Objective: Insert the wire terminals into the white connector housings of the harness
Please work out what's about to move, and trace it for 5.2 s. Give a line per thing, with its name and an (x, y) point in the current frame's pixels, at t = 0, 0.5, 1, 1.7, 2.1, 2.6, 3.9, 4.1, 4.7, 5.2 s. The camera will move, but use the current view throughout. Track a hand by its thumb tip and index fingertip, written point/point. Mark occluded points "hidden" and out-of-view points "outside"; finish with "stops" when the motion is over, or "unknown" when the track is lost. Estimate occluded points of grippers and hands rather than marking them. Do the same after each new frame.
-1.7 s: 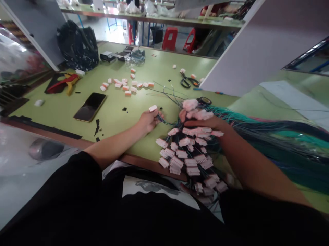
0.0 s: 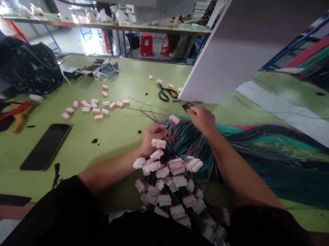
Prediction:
wire harness bundle with white connectors: (175, 164) (175, 166) (175, 166) (174, 166) (174, 166) (172, 165) (168, 168) (169, 168) (171, 178) (181, 179)
black electrical tape roll: (188, 107) (172, 138) hidden hidden (162, 121) hidden (194, 121) stops
left hand: (169, 130)/(165, 129) (164, 133)/(164, 128) (171, 129)/(166, 131) (174, 130)/(163, 122) (175, 135)/(167, 131) (173, 133)/(172, 130) (147, 141)/(148, 145) (136, 154)/(138, 150) (134, 160)/(137, 148) (205, 230)/(217, 230)
right hand: (188, 110)/(186, 115) (172, 133)/(175, 142) (171, 134)/(173, 137) (173, 130)/(170, 129) (171, 131)/(170, 128) (171, 129)/(172, 125) (192, 122)/(195, 108) (226, 147)/(218, 138) outside/(226, 225) (287, 245)/(252, 228)

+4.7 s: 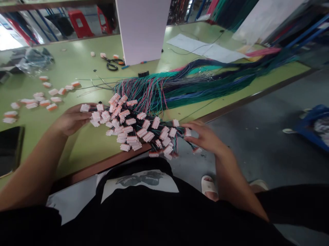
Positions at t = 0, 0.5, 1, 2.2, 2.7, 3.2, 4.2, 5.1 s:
wire harness bundle with white connectors: (135, 115) (132, 103) (132, 108) (137, 110) (139, 108) (135, 108) stops
left hand: (97, 111)/(100, 107) (153, 119)/(158, 116) (172, 113)/(172, 116) (175, 113)/(178, 111) (175, 116)/(177, 116) (165, 109)/(166, 111) (169, 119)/(168, 122) (167, 115)/(166, 118)
right hand: (183, 138)/(180, 127) (182, 97)/(180, 110) (175, 91)/(170, 104) (220, 135)/(215, 136) (223, 133)/(216, 133) (188, 124)/(184, 118) (181, 120)/(183, 103) (188, 151)/(184, 148)

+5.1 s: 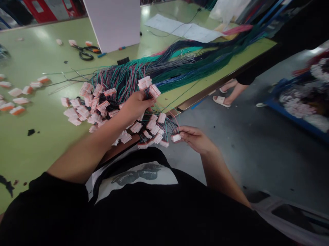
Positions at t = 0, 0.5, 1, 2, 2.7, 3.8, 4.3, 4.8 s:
wire harness bundle with white connectors: (116, 99) (117, 99) (116, 99) (116, 99) (116, 100) (117, 107) (116, 104) (114, 103)
left hand: (154, 101)/(153, 104) (154, 102)/(152, 103) (153, 101)/(152, 102) (153, 101)/(152, 102) (153, 107)/(150, 107) (144, 121)/(153, 120) (148, 123)/(154, 119) (149, 120)/(155, 119)
right hand: (178, 134)/(175, 132) (181, 132)/(177, 128) (164, 145)/(162, 138) (173, 139)/(170, 134) (192, 114)/(192, 117) (163, 128)/(162, 128) (164, 121)/(162, 124) (165, 118)/(156, 111)

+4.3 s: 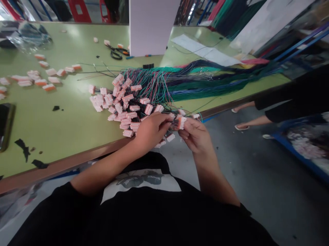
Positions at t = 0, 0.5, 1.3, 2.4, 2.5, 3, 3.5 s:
left hand: (166, 123)/(172, 120) (169, 120)/(174, 120) (169, 118)/(171, 125) (167, 117)/(166, 115) (167, 116)/(165, 115) (165, 115)/(163, 113) (168, 117)/(163, 114)
right hand: (185, 123)/(180, 126) (186, 121)/(176, 114) (184, 121)/(183, 122) (179, 106)/(173, 106) (178, 105)/(171, 106) (173, 104)/(168, 107) (170, 100)/(163, 100)

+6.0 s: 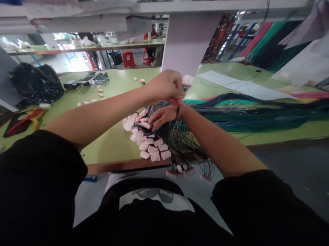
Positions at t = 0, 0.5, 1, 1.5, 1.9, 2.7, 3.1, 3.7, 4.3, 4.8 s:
wire harness bundle with white connectors: (162, 133) (165, 131) (163, 131) (163, 132) (157, 126) (157, 121) (157, 121) (157, 122) (158, 123) (158, 125)
left hand: (187, 98)/(184, 93) (156, 81)/(156, 76) (145, 86)/(145, 82) (152, 126)/(150, 129) (146, 98)/(146, 98) (149, 97)/(149, 95) (149, 99)/(150, 100) (149, 99)/(149, 98) (150, 96)/(148, 99) (149, 102)/(149, 103)
right hand: (153, 127)/(150, 122) (161, 96)/(161, 98) (151, 96)/(153, 97) (149, 97)/(150, 100) (147, 102)/(149, 107) (151, 100)/(153, 102) (153, 101)/(154, 103) (152, 101)/(152, 103) (152, 102)/(152, 104) (152, 104)/(152, 107)

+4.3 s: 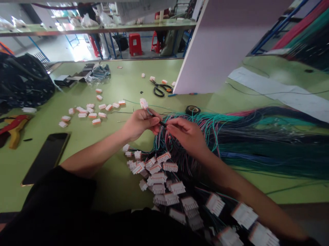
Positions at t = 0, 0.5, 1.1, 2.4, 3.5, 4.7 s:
wire harness bundle with white connectors: (174, 165) (173, 167) (174, 168) (172, 168) (171, 161) (163, 155)
left hand: (164, 118)/(160, 121) (161, 126)/(161, 129) (160, 125)/(156, 131) (143, 127)/(144, 129) (163, 159)/(158, 162) (156, 138)/(154, 136)
right hand: (166, 126)/(165, 128) (165, 128)/(165, 133) (161, 132)/(161, 136) (152, 145)/(164, 152) (164, 107)/(162, 107) (144, 107)/(146, 108)

